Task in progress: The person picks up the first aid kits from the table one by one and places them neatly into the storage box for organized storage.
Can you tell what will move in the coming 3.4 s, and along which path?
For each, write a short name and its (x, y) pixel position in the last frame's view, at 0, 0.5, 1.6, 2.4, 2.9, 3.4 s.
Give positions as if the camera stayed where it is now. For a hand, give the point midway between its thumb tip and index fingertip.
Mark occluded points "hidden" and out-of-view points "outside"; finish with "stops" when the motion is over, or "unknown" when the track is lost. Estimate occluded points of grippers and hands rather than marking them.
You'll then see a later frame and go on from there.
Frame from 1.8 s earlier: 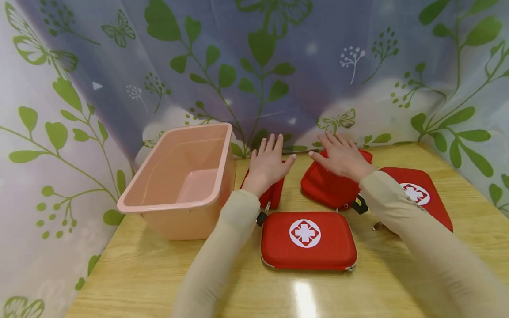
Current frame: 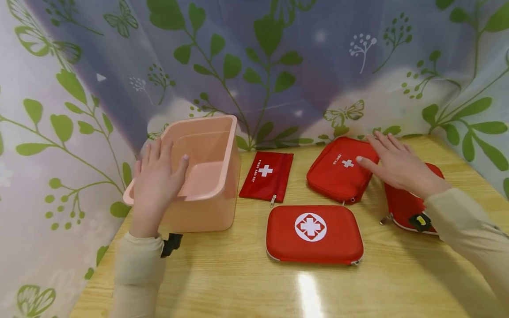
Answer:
left hand: (184, 148) (147, 168) (142, 182) stops

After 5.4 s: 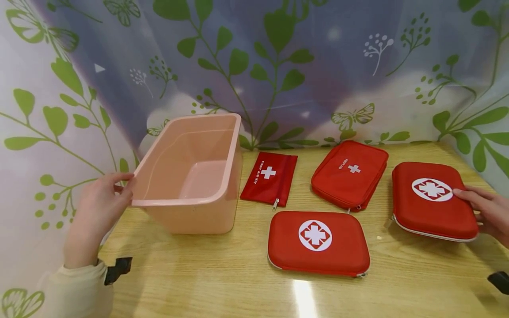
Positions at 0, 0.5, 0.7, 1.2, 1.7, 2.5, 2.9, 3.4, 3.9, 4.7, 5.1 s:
square red hard-shell first aid case: hidden hidden (421, 186) (408, 175) (400, 168) (391, 156) (396, 151) (392, 148) (385, 144) (376, 134) (370, 129)

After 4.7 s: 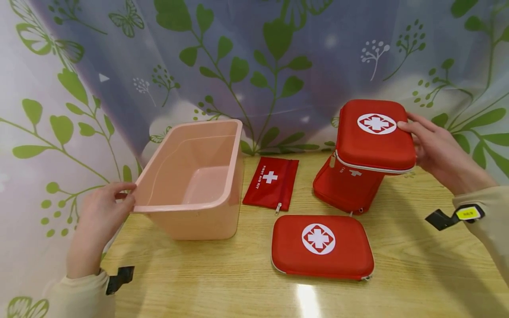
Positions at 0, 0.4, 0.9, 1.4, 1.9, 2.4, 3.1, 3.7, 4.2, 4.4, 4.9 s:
square red hard-shell first aid case: (375, 136) (369, 132) (359, 131) (351, 127) (342, 125) (333, 124) (321, 123) (307, 122) (293, 123) (288, 124) (277, 125)
right hand: (398, 119) (391, 116) (380, 114) (371, 110) (362, 108) (354, 106) (342, 105) (331, 104) (316, 105) (312, 106) (301, 107)

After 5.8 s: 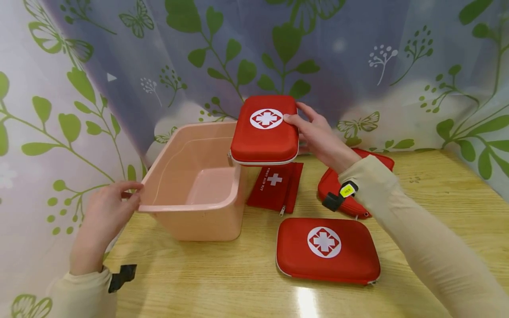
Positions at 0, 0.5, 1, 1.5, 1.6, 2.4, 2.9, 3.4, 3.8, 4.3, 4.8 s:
square red hard-shell first aid case: (266, 130) (251, 131) (237, 135) (223, 137) (219, 138) (200, 147) (202, 165) (206, 172) (214, 183) stops
right hand: (289, 111) (276, 112) (260, 113) (246, 115) (243, 115) (214, 122) (205, 139) (209, 149) (213, 149) (225, 144) (245, 143)

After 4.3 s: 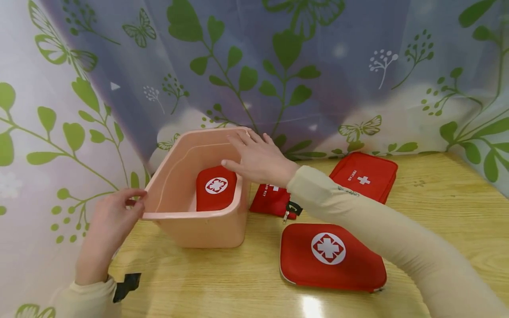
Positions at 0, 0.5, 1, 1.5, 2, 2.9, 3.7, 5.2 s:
right hand: (227, 150) (247, 148) (269, 149) unknown

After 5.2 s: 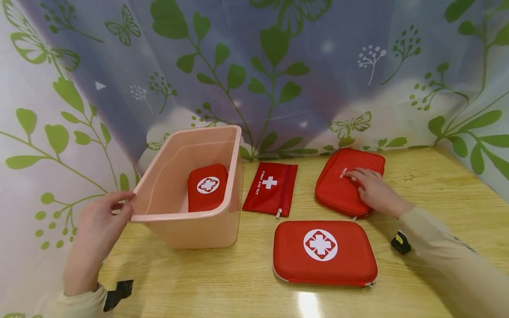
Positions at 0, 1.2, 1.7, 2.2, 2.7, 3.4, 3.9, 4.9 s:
right hand: (346, 179) (353, 171) (361, 170) (358, 173) (361, 174) (367, 173) (369, 173) (370, 170)

